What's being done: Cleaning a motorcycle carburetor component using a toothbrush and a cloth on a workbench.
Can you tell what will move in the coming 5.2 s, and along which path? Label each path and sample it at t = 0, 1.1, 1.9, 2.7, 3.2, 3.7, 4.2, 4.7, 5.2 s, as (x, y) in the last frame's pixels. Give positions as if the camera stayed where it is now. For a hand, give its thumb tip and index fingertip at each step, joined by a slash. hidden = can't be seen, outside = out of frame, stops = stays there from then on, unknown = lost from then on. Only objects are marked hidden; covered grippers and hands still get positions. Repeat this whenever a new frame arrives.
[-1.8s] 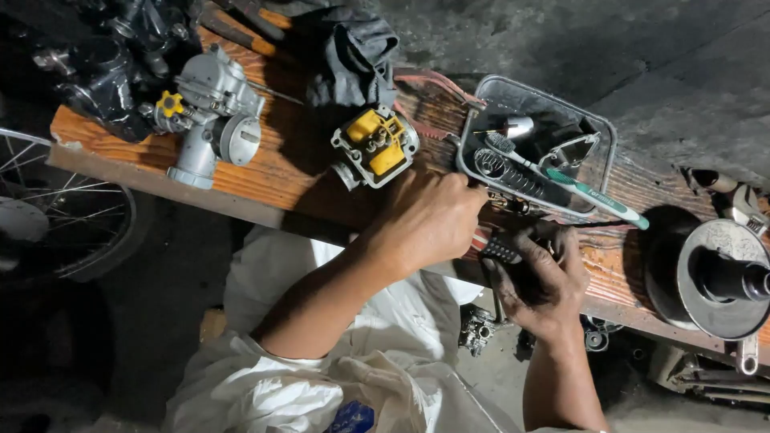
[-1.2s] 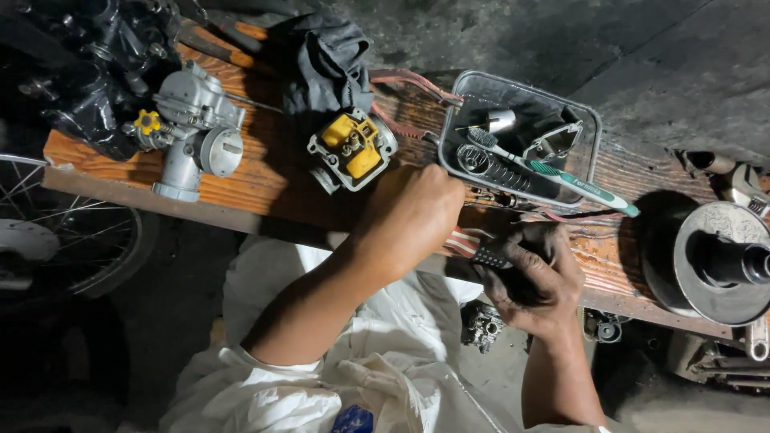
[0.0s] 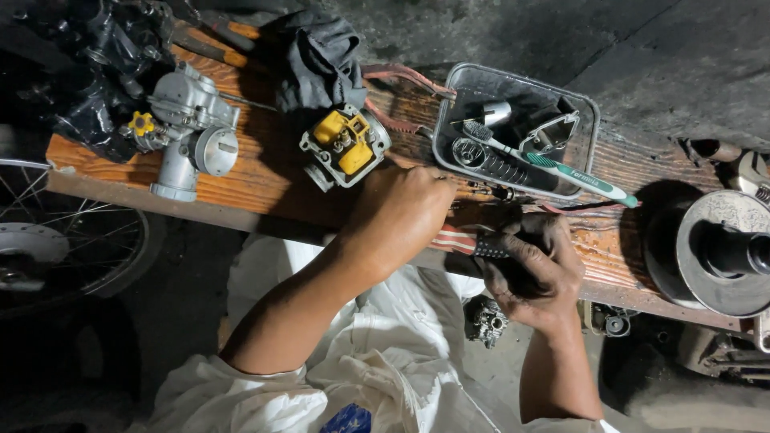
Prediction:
carburetor body with yellow float: (344, 146) (344, 146) (344, 146) (344, 146) (348, 158) stops
screwdriver with stars-and-stripes handle: (469, 243) (482, 221) (478, 204) (485, 209) stops
left hand: (443, 192)/(437, 210) (431, 208)/(435, 203) (416, 235)/(429, 224) (367, 212)/(366, 187) (355, 187)/(355, 106) (352, 184)/(355, 108) (352, 189)/(364, 123) (352, 188)/(369, 127) (354, 186)/(369, 130)
right hand: (491, 262)/(499, 242) (498, 238)/(513, 220) (500, 241)/(518, 220) (422, 213)/(424, 209) (394, 141)/(392, 140) (394, 143)/(395, 147) stops

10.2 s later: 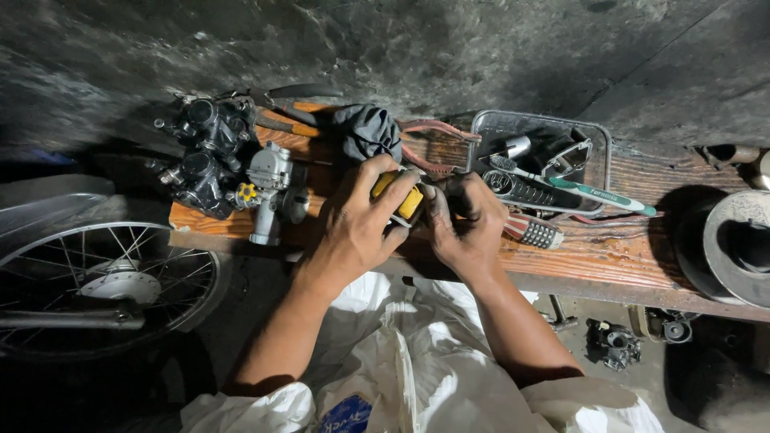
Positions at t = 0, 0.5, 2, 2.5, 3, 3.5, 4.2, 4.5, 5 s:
left hand: (401, 228)/(418, 182) (403, 225)/(424, 178) (402, 226)/(419, 178) (402, 225)/(423, 179) (401, 227)/(420, 175) (402, 225)/(417, 180) (401, 225)/(417, 176) (406, 227)/(415, 170) (409, 225)/(405, 167)

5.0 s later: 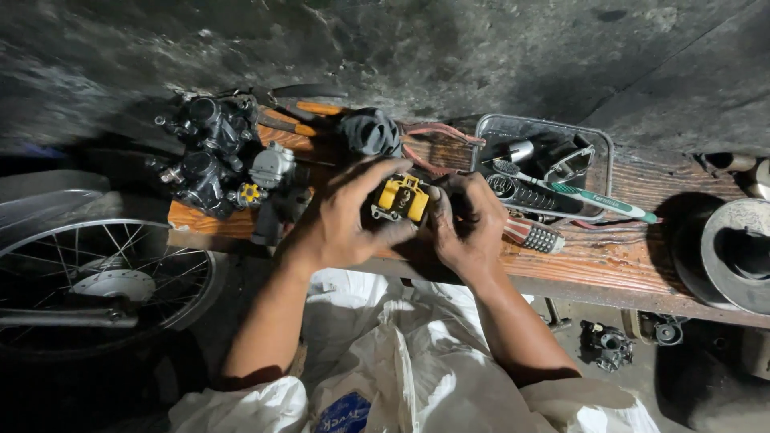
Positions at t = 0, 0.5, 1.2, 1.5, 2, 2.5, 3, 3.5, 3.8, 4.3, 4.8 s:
left hand: (416, 228)/(413, 169) (406, 170)/(411, 174) (410, 172)/(417, 175) (406, 173)/(413, 176) (407, 173)/(412, 176) (394, 175)/(406, 174) (390, 183)/(404, 177) (403, 176)/(410, 175) (401, 173)/(412, 174) (402, 174)/(407, 178) (387, 177)/(395, 175)
right hand: (438, 185)/(437, 189) (436, 187)/(436, 193) (438, 187)/(436, 195) (440, 206)/(439, 196) (436, 210)/(430, 188) (437, 206)/(429, 184) stops

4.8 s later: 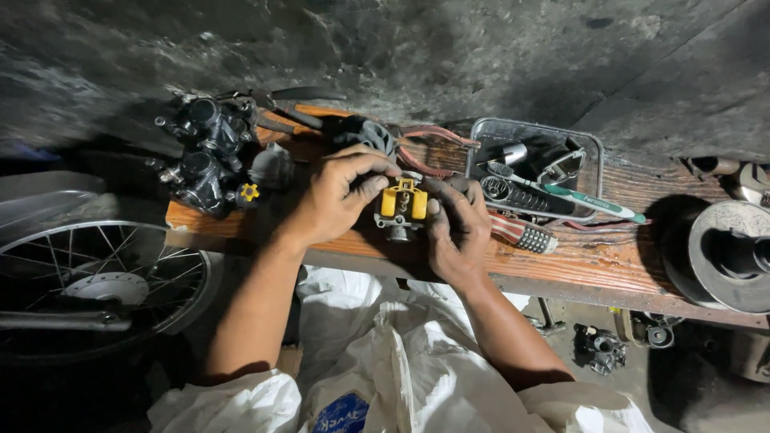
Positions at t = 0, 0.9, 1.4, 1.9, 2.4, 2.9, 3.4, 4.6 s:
carburetor body with yellow float: (403, 204) (412, 208) (416, 208) (417, 206) (414, 201) (413, 200) (415, 198) (412, 187)
left hand: (388, 177)/(395, 176) (390, 215)/(391, 189) (391, 220)/(397, 194) (391, 212)/(396, 206) (386, 202)/(394, 205) (415, 219)/(393, 199) (413, 217)/(394, 197) (391, 190)/(396, 172)
right hand: (439, 204)/(430, 184) (422, 231)/(443, 178) (426, 233)/(437, 178) (437, 231)/(447, 180) (432, 225)/(444, 183) (421, 226)/(438, 186) (419, 224)/(436, 186) (411, 226)/(436, 181)

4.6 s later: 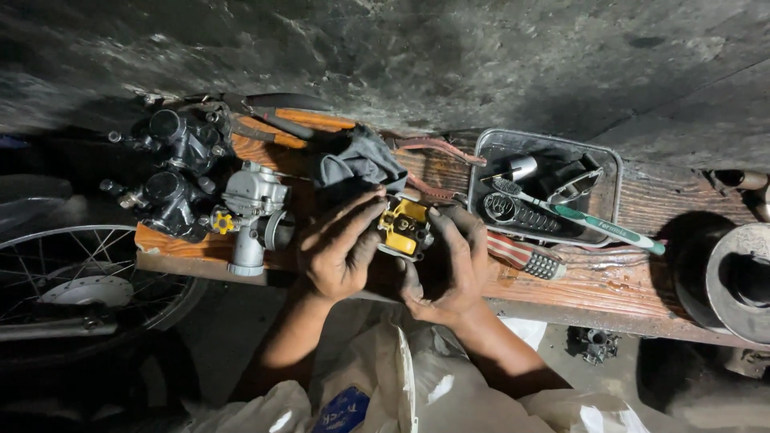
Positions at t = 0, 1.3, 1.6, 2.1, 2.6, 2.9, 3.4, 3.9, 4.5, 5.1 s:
carburetor body with yellow float: (405, 226) (407, 228) (406, 230) (411, 231) (400, 208) stops
silver carburetor float bowl: (575, 180) (575, 180) (575, 180) (575, 180) (574, 178) (571, 182) (580, 180) (560, 165) (536, 156) (543, 159)
green and white toothbrush: (577, 218) (577, 218) (577, 218) (577, 218) (577, 218) (577, 218) (577, 218) (577, 218) (611, 193) (624, 201)
left hand: (382, 229)/(388, 207) (371, 226)/(381, 204) (370, 228)/(375, 204) (427, 284)/(384, 224) (405, 245)/(372, 214) (409, 252)/(378, 209) (593, 242)/(546, 145) (588, 203)/(561, 136) (559, 190)/(523, 134) (553, 197)/(534, 139)
right hand: (404, 266)/(433, 214) (397, 272)/(430, 213) (412, 284)/(436, 234) (605, 185)/(598, 146) (598, 196)/(595, 148) (593, 210)/(605, 184) (618, 219)/(632, 183) (597, 217)/(615, 178) (616, 207)/(607, 194) (619, 199)/(619, 202)

